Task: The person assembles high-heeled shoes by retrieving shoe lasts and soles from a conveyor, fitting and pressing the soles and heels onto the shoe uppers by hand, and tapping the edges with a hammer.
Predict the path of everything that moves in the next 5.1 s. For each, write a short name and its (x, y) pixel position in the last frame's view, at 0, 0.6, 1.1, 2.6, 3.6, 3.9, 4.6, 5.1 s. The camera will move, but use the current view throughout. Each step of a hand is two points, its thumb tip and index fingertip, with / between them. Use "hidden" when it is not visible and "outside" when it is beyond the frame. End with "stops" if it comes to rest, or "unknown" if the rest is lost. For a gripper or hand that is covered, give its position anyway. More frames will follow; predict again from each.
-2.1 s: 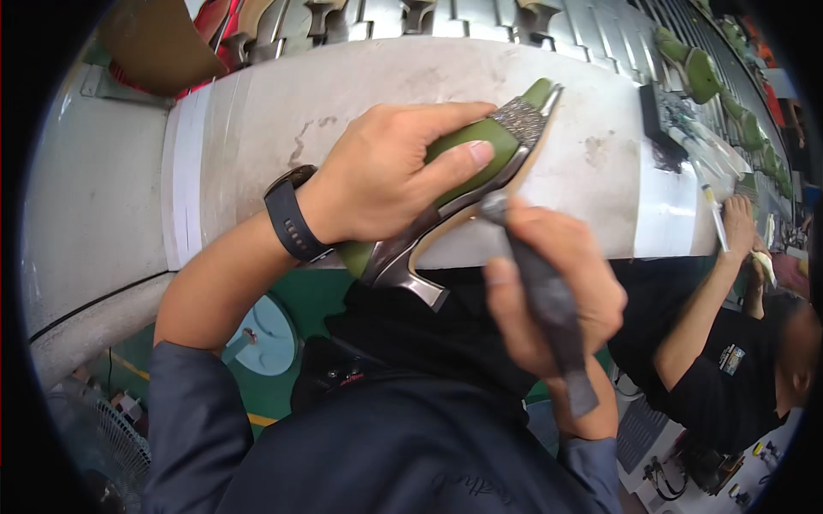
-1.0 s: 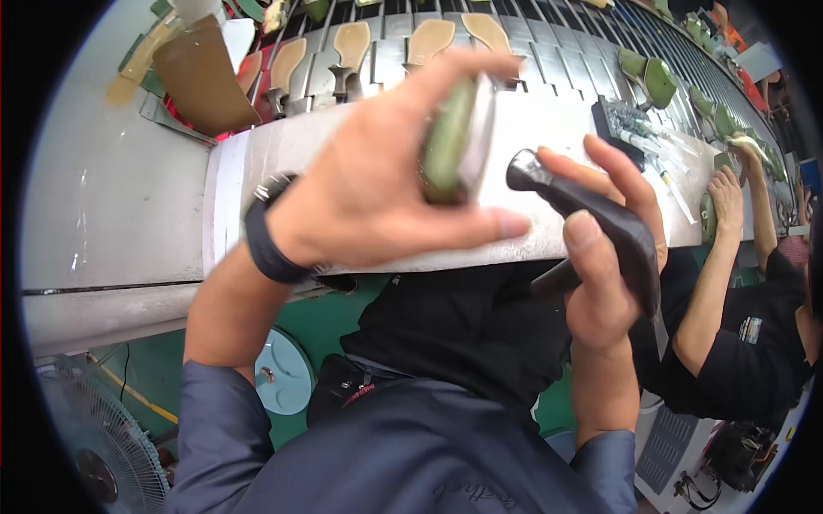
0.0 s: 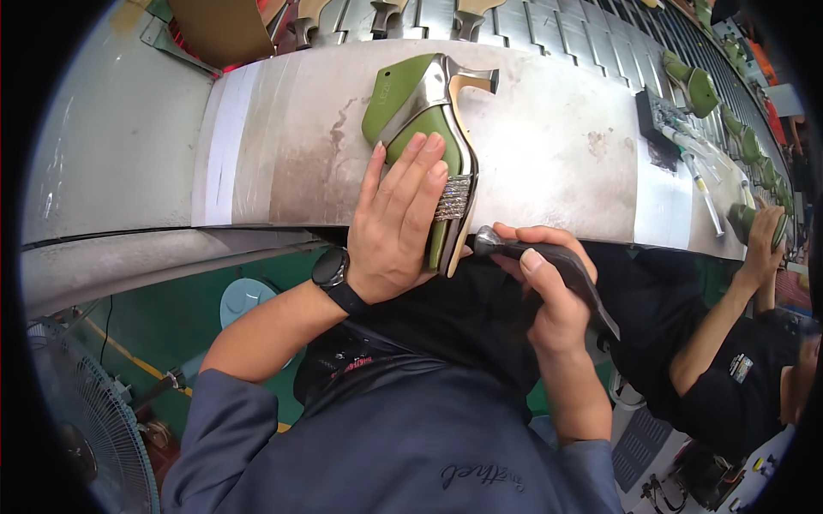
dark metal cobbler's hammer: (556, 261) (561, 223) (564, 303) (548, 92) (582, 177) (565, 230) (559, 151) (559, 151)
metallic high-heeled shoe on green last: (427, 141) (422, 140) (422, 142) (428, 158) (407, 139) (415, 133) (438, 159) (591, 23)
left hand: (466, 235)/(446, 158) (451, 223)/(454, 180) (453, 213)/(456, 173) (464, 271)/(468, 219) (455, 229)/(430, 160) (444, 204)/(441, 153) (248, 133)/(353, 93) (408, 181)/(410, 172)
right hand: (525, 253)/(521, 226) (536, 209)/(528, 180) (491, 272)/(487, 228) (474, 66)/(488, 83) (509, 161)/(508, 137) (498, 219)/(498, 177) (575, 160)/(479, 144) (597, 20)/(610, 23)

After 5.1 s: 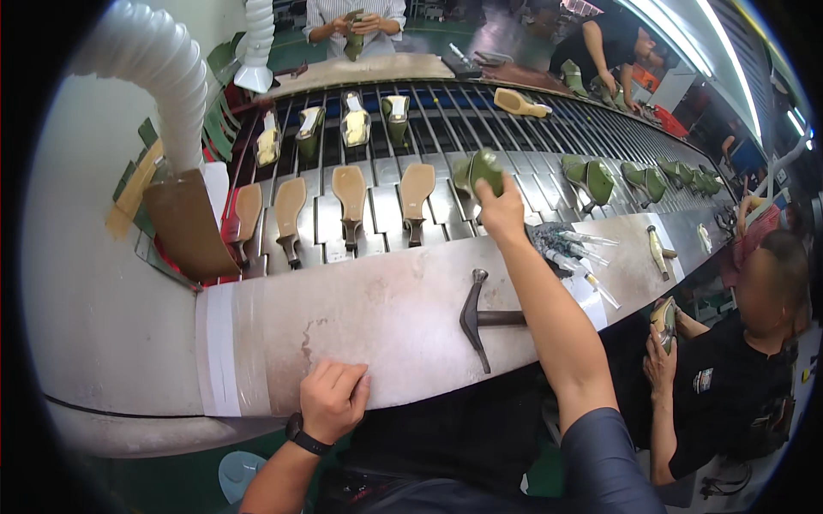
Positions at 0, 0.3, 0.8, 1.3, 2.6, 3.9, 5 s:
metallic high-heeled shoe on green last: (355, 122) (355, 122) (355, 122) (355, 122) (355, 122) (301, 258) (335, 368)
tan sole with metallic heel: (348, 199) (348, 199) (348, 199) (348, 199) (348, 199) (348, 199) (425, 289)
left hand: (365, 374)/(364, 368) (362, 374)/(360, 374) (343, 362)/(341, 361) (342, 364)/(340, 366) (326, 168)/(323, 164) (295, 301)/(269, 245) (361, 425)/(368, 409)
right hand: (480, 180)/(493, 172) (467, 204)/(495, 183) (419, 297)/(427, 289) (456, 269)/(463, 267) (368, 226)/(341, 208) (440, 321)/(439, 297) (420, 337)/(435, 318)

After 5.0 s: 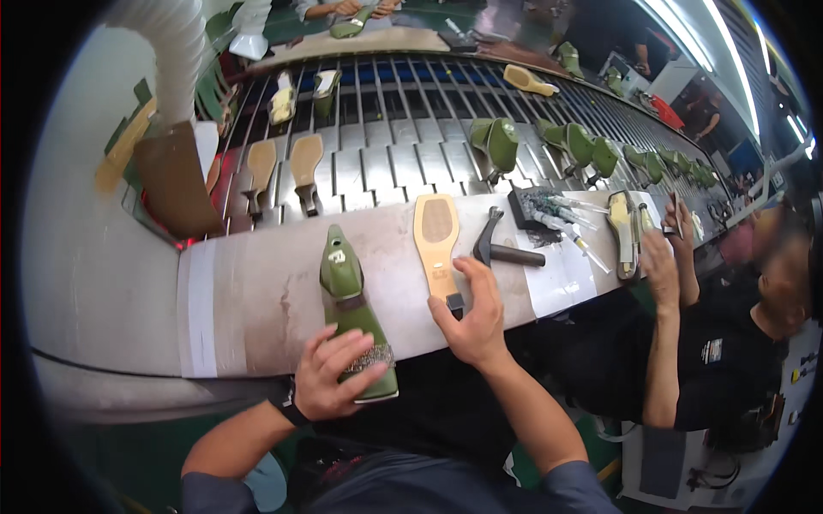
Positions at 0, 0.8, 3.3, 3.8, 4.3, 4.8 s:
metallic high-heeled shoe on green last: (352, 315) (351, 305) (320, 287) (305, 281) (238, 299) (238, 289)
tan sole with metallic heel: (437, 247) (456, 282) (446, 275) (442, 267) (356, 362) (291, 351)
left hand: (372, 383)/(384, 363) (379, 343)/(378, 278) (323, 172)/(405, 169) (331, 233)/(369, 163) (247, 301)/(252, 281) (226, 272)/(229, 251)
right hand: (438, 289)/(454, 270) (450, 297)/(441, 302) (413, 257)/(379, 268) (400, 247)/(376, 260) (310, 359)/(331, 372) (275, 348)/(293, 353)

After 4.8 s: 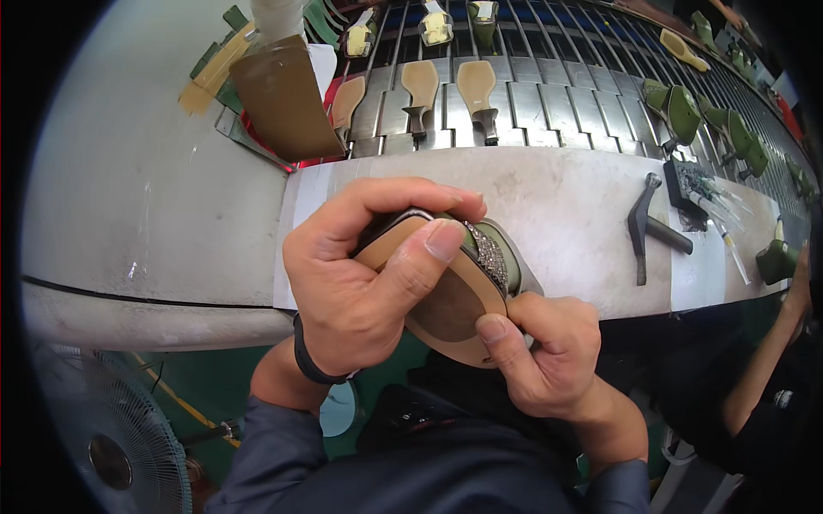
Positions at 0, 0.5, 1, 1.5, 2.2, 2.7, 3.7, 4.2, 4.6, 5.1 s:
metallic high-heeled shoe on green last: (482, 257) (486, 254) (557, 241) (492, 267) (473, 258) (469, 266) (498, 258) (496, 263) (504, 262) (501, 256)
tan sole with metallic heel: (444, 302) (452, 300) (599, 201) (520, 284) (498, 270) (495, 276) (534, 261) (534, 269) (539, 269) (498, 284)
left hand: (447, 225)/(443, 193) (448, 211)/(462, 196) (479, 171)/(499, 166) (512, 162)/(530, 178) (469, 131)/(529, 187) (495, 156)/(514, 175) (522, 140)/(544, 154) (523, 144)/(540, 154) (536, 139)/(542, 151) (478, 307)/(473, 224)
right hand: (476, 319)/(493, 326) (483, 309)/(531, 299) (666, 273)/(637, 249) (537, 243)/(533, 172) (532, 234)/(513, 200) (517, 202)/(510, 184) (512, 204)/(525, 208) (509, 211)/(519, 201) (515, 209)/(524, 192) (507, 289)/(524, 228)

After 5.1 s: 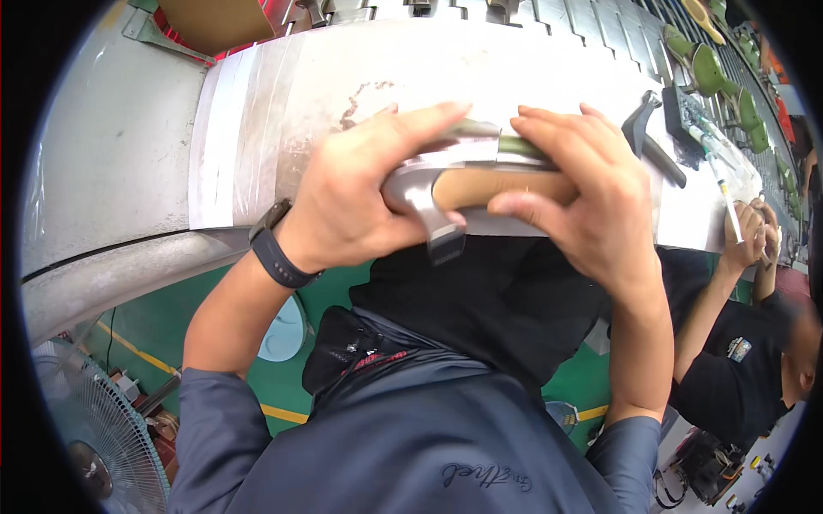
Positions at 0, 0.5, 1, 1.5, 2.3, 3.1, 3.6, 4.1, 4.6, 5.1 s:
dark metal cobbler's hammer: (637, 132) (637, 132) (637, 132) (628, 167) (705, 154) (586, 263) (581, 274) (651, 222) (736, 262) hidden
metallic high-heeled shoe on green last: (495, 152) (498, 160) (513, 148) (555, 153) (571, 160) (557, 145) (541, 162) (544, 156) (683, 101) (644, 194)
tan sole with metallic heel: (489, 189) (481, 204) (521, 188) (582, 169) (576, 180) (577, 173) (546, 189) (564, 178) (700, 123) (690, 253)
left hand: (459, 218)/(458, 105) (471, 224)/(491, 153) (489, 228)/(500, 133) (563, 186)/(592, 98) (544, 204)/(610, 103) (536, 139)/(581, 100) (542, 127)/(550, 114) (559, 181)/(558, 110) (692, 183)/(722, 66) (654, 243)/(744, 179)
right hand: (501, 196)/(528, 119) (506, 205)/(519, 138) (536, 185)/(539, 104) (638, 177)/(633, 139) (664, 136)/(649, 120) (540, 239)/(574, 205) (529, 255)/(557, 220) (608, 198)/(601, 183) (710, 225)/(707, 192) unknown

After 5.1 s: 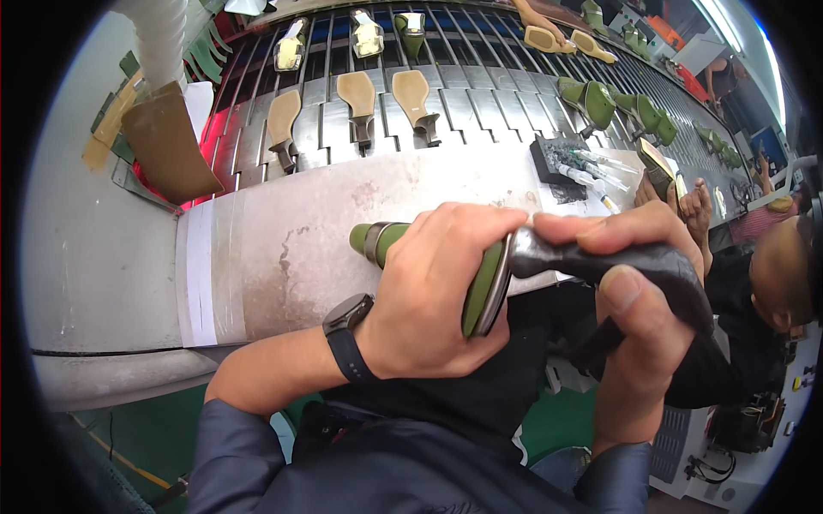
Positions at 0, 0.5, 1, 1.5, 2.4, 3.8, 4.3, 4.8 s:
dark metal cobbler's hammer: (630, 267) (495, 347) (490, 337) (470, 398) (488, 266) (515, 254) (491, 216) (491, 216)
metallic high-heeled shoe on green last: (444, 263) (386, 268) (386, 275) (390, 271) (392, 282) (387, 264) (396, 250) (488, 82)
tan sole with metallic heel: (503, 285) (423, 285) (421, 280) (425, 276) (429, 276) (421, 267) (378, 285) (484, 110)
left hand: (487, 288)/(516, 213) (430, 338)/(405, 301) (414, 329)/(409, 313) (418, 321)/(416, 303) (419, 334)/(415, 326) (407, 331)/(371, 282) (295, 233)/(339, 208) (375, 206)/(371, 191)
right hand: (619, 285)/(590, 237) (475, 345)/(463, 326) (464, 348)/(459, 321) (436, 393)/(428, 363) (466, 284)/(454, 270) (482, 240)/(474, 219) (506, 235)/(464, 221) (488, 89)/(502, 85)

